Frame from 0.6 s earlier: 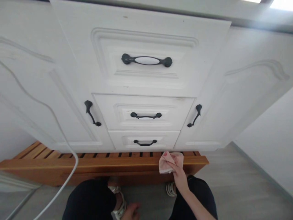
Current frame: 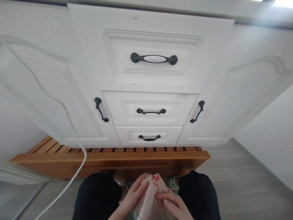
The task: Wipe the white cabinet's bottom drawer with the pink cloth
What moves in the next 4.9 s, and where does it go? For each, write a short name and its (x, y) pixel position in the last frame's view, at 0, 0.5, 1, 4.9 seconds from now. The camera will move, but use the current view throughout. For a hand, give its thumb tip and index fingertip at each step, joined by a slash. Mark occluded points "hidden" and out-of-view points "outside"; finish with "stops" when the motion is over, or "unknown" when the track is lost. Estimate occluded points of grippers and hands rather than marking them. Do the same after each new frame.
pink cloth: (151, 197) (156, 194) (156, 199) (150, 182)
left hand: (146, 182)/(149, 176) (148, 186)/(151, 188) (149, 211)/(151, 199) (146, 184)/(147, 186)
right hand: (163, 203)/(156, 202) (168, 198)/(162, 171) (166, 217)/(162, 203) (146, 195)/(144, 190)

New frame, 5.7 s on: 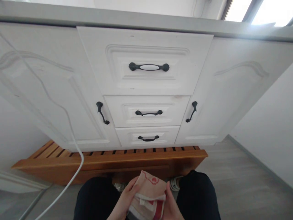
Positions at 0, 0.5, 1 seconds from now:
pink cloth: (149, 195) (151, 195) (154, 200)
left hand: (140, 184)/(141, 178) (140, 190)/(144, 187) (142, 186)/(147, 189)
right hand: (164, 184)/(150, 185) (159, 199)/(155, 186) (163, 199)/(159, 195)

